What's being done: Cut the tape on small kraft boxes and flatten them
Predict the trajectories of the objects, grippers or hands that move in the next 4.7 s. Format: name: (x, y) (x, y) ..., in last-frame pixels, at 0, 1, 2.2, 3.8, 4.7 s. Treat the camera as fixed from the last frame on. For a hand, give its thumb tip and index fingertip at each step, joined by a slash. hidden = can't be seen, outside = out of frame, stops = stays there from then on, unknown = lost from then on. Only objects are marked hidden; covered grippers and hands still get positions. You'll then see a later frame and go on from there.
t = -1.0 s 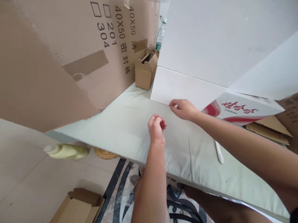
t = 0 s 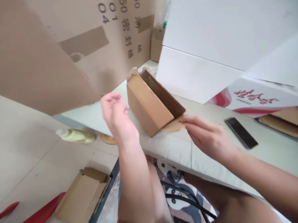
small kraft box: (154, 102) (246, 136) (214, 132) (226, 116) (215, 118)
white utility knife: (224, 139) (224, 139) (224, 139) (247, 132) (259, 140)
left hand: (121, 100)/(117, 99) (219, 109)/(212, 104) (214, 109)/(195, 99) (208, 109)/(208, 105) (203, 113)/(198, 108)
right hand: (190, 128)/(180, 130) (261, 161)/(266, 155) (222, 159)/(220, 132) (242, 136)/(229, 136) (251, 146)/(233, 140)

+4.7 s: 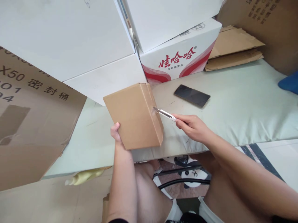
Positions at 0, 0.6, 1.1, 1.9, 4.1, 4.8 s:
small kraft box: (134, 116) (141, 114) (147, 112) (152, 109) (152, 119) (170, 132)
white utility knife: (169, 116) (182, 104) (176, 129) stops
right hand: (176, 120)/(167, 120) (186, 111)/(179, 109) (169, 130)/(165, 113) (172, 120)/(181, 97) (187, 108)/(184, 107) (204, 99)/(199, 102)

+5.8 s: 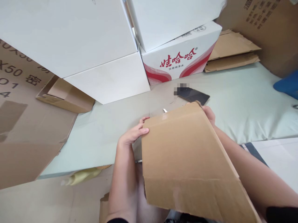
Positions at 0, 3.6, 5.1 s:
small kraft box: (191, 161) (171, 127) (164, 124)
left hand: (148, 129)/(152, 120) (140, 115)/(133, 116) (128, 115)/(124, 111)
right hand: (194, 104)/(195, 111) (187, 108)/(179, 110) (181, 112)/(178, 107)

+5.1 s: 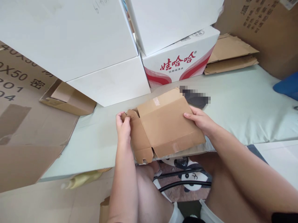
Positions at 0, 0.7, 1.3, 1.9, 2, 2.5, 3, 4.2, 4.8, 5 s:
small kraft box: (164, 126) (164, 125) (164, 125) (165, 125) (164, 125) (163, 115) (151, 93) (179, 64) outside outside
left hand: (129, 117)/(125, 113) (129, 116)/(123, 112) (130, 116)/(123, 112) (129, 115)/(124, 113) (130, 115)/(124, 113) (123, 115)/(122, 117) (128, 112)/(124, 114) (157, 114)/(154, 111) (184, 116)/(182, 113) (181, 116)/(180, 115)
right hand: (181, 115)/(178, 109) (182, 113)/(179, 108) (182, 113)/(178, 108) (182, 113)/(178, 109) (182, 113)/(178, 109) (185, 109)/(183, 105) (185, 109)/(182, 106) (203, 112)/(192, 107) (280, 100)/(285, 99) (276, 67)/(275, 59)

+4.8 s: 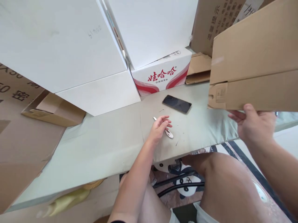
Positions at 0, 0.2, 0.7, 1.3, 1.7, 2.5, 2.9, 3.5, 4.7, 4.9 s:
small kraft box: (256, 62) (247, 44) (208, 69) stops
small kraft box: (54, 110) (54, 110) (54, 110) (54, 110) (60, 114) (124, 152) (128, 144) (134, 138) (135, 132) (137, 122)
left hand: (170, 121)/(169, 118) (168, 121)/(167, 120) (151, 120)/(152, 121) (69, 150)/(75, 151) (61, 156)/(66, 158) (104, 134)/(96, 122) (108, 130)/(102, 118) (114, 127)/(107, 119) (119, 135)/(117, 122) (121, 129)/(127, 125)
right hand: (237, 104)/(239, 103) (232, 80)/(230, 75) (192, 107)/(193, 106) (105, 123)/(104, 122) (44, 122)/(46, 121) (130, 177)/(130, 175) (137, 153)/(127, 146) (150, 163)/(144, 136) (154, 140)/(150, 125) (155, 139)/(149, 124)

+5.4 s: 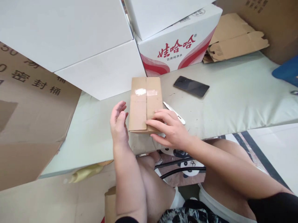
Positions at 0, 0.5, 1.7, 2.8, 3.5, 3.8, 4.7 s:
small kraft box: (146, 104) (148, 105) (168, 108) stops
white utility knife: (175, 113) (172, 110) (201, 100) (192, 105) (192, 106) (192, 105) (194, 106)
left hand: (124, 109)/(124, 103) (138, 115)/(139, 103) (163, 124)/(167, 107) stops
right hand: (152, 134)/(144, 125) (177, 114)/(175, 110) (185, 90)/(180, 94) (175, 100)/(175, 98) (175, 100)/(177, 99) stops

